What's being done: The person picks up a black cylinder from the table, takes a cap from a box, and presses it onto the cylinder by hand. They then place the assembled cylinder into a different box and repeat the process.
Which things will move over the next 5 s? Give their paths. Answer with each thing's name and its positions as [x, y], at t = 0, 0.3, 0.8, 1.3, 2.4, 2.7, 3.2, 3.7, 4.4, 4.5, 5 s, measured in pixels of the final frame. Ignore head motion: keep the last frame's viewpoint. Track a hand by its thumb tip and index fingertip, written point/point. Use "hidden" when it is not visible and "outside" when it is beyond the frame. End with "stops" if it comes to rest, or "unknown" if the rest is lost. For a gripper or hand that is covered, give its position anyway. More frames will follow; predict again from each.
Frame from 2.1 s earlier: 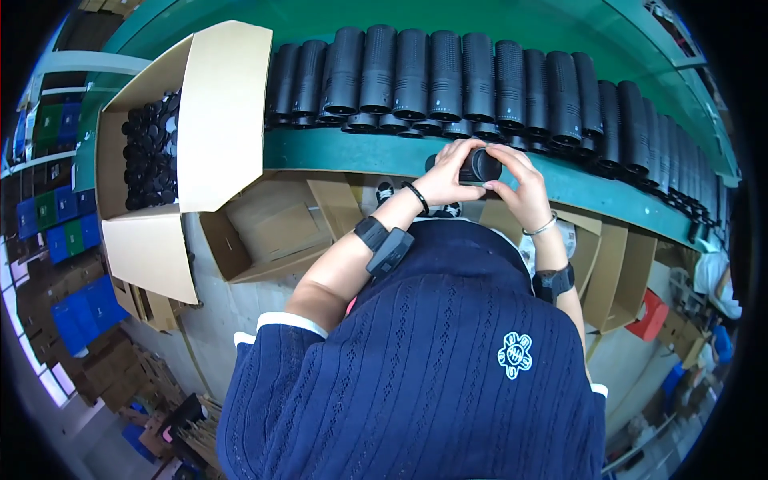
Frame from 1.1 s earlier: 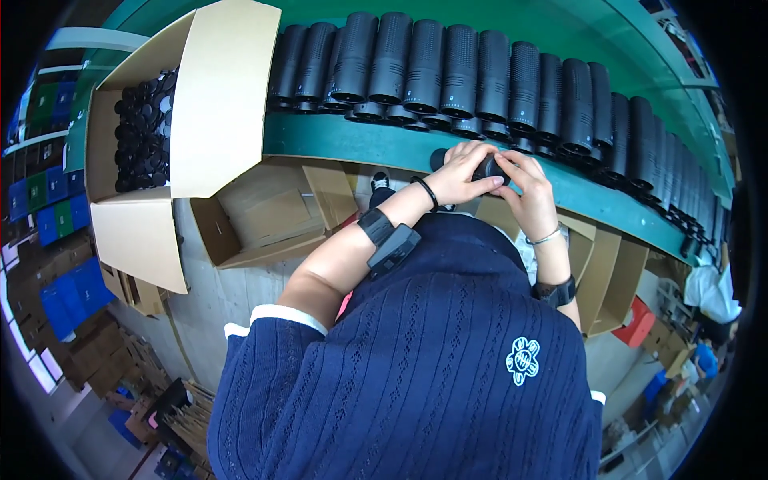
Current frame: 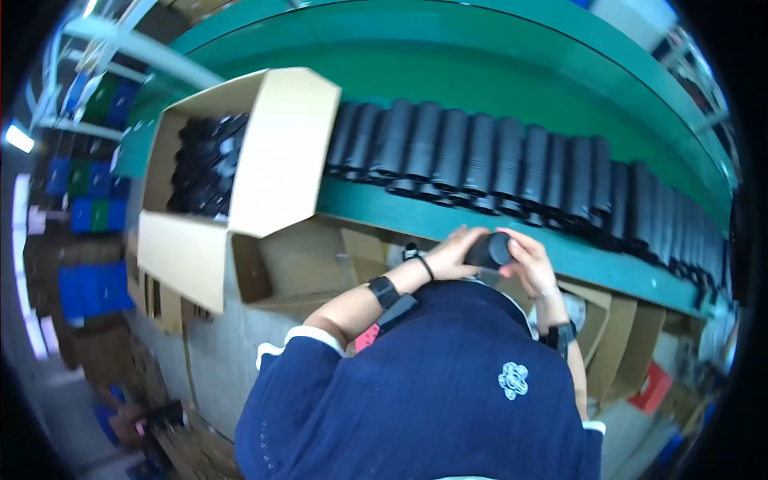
black ribbed cylinder: [486, 251] [375, 228] [264, 198] [368, 121] [361, 132] stops
black ribbed cylinder: hidden hidden hidden hidden hidden hidden [513, 239] [490, 234] [488, 227] stops
left hand: [479, 271]/[488, 231] [379, 235]/[372, 217] [281, 203]/[249, 189] [378, 130]/[352, 123] [377, 177]/[376, 165] [388, 180]/[386, 151] [502, 260]/[516, 225] [486, 250]/[494, 214] [483, 246]/[489, 210] [484, 244]/[489, 209] [479, 248]/[487, 207]
right hand: [512, 241]/[499, 228] [501, 261]/[492, 243] [475, 291]/[465, 279] [487, 267]/[479, 253] unknown

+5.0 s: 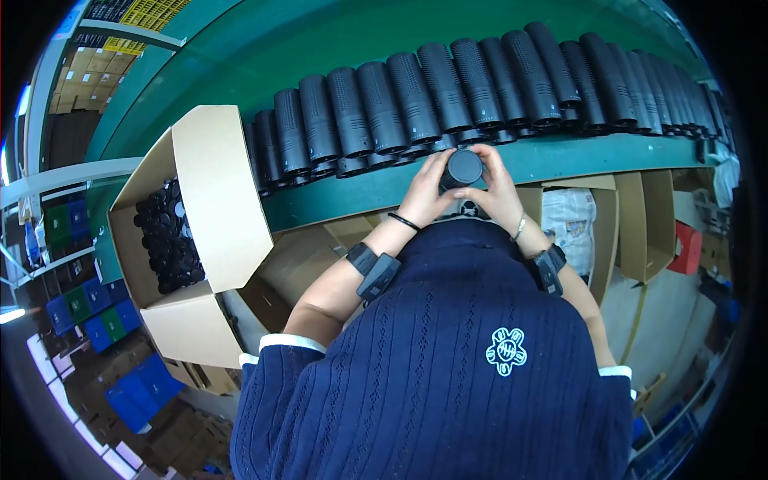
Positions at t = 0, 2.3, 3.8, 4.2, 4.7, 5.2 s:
right hand: [460, 189]/[472, 151] [459, 185]/[468, 143] [459, 180]/[468, 144] [454, 192]/[464, 150] [458, 189]/[467, 149] [446, 203]/[456, 158]

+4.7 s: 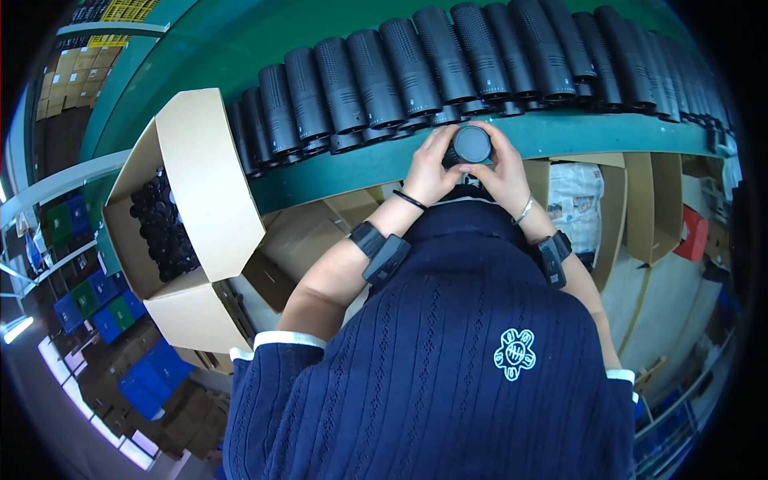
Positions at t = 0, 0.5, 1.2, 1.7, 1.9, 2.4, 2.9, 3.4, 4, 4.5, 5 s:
black ribbed cylinder: [468, 146] [458, 153] [465, 143] [468, 142] [474, 141] [474, 142] [472, 144] [470, 154] [479, 175] [480, 179] [491, 148]
left hand: [469, 164]/[458, 126] [458, 169]/[455, 130] [465, 162]/[454, 125] [465, 162]/[458, 118] [471, 160]/[463, 119] [475, 170]/[475, 117] [467, 161]/[463, 119] [478, 160]/[469, 124] [479, 199]/[474, 142] [480, 199]/[475, 150] [495, 175]/[483, 120]
right hand: [462, 165]/[471, 123] [449, 182]/[460, 133] [461, 159]/[473, 121] [464, 165]/[474, 117] [467, 161]/[477, 117] [476, 165]/[485, 116] [464, 162]/[474, 119] [492, 157]/[486, 118] [481, 202]/[485, 139] [478, 202]/[487, 147] [486, 172]/[497, 119]

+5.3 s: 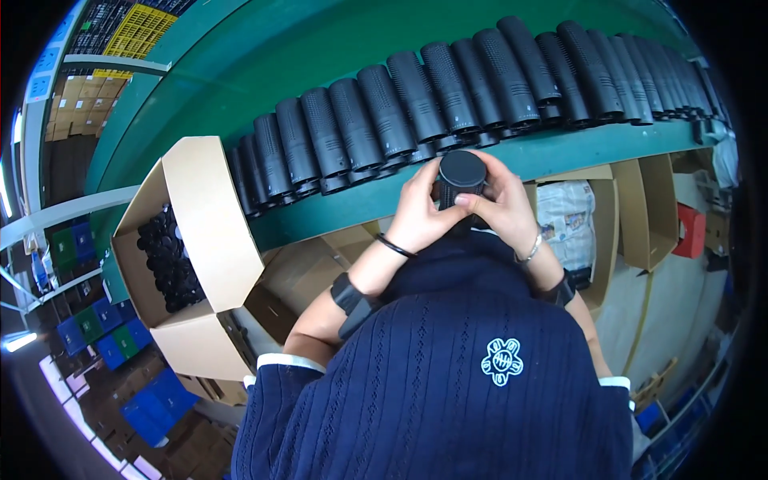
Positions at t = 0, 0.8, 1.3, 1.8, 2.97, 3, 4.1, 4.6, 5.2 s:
black ribbed cylinder: [460, 184] [458, 181] [457, 185] [462, 189] [461, 191] [461, 190] [456, 189] [457, 188] [454, 206]

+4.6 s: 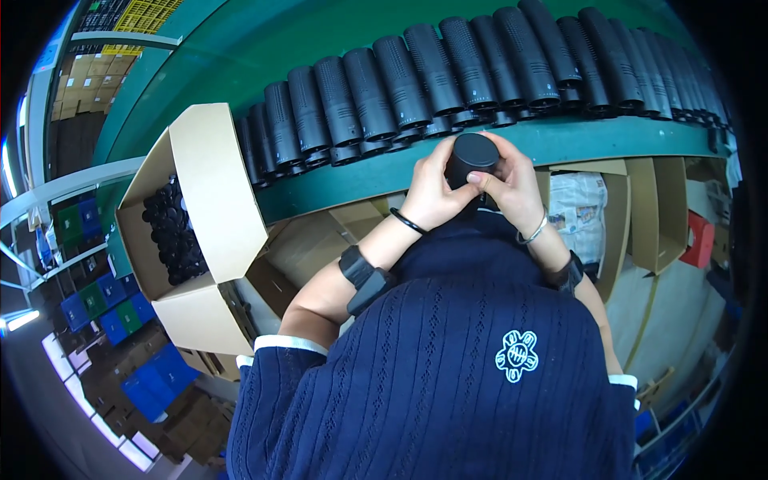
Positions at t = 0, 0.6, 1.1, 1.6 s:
black ribbed cylinder: [470, 163] [467, 180] [493, 180] [500, 165]
left hand: [480, 183]/[465, 140] [477, 173]/[472, 134] [504, 202]/[493, 141] [502, 193]/[497, 140]
right hand: [468, 178]/[475, 136] [478, 175]/[476, 122] [501, 183]/[498, 136] [494, 178]/[504, 136]

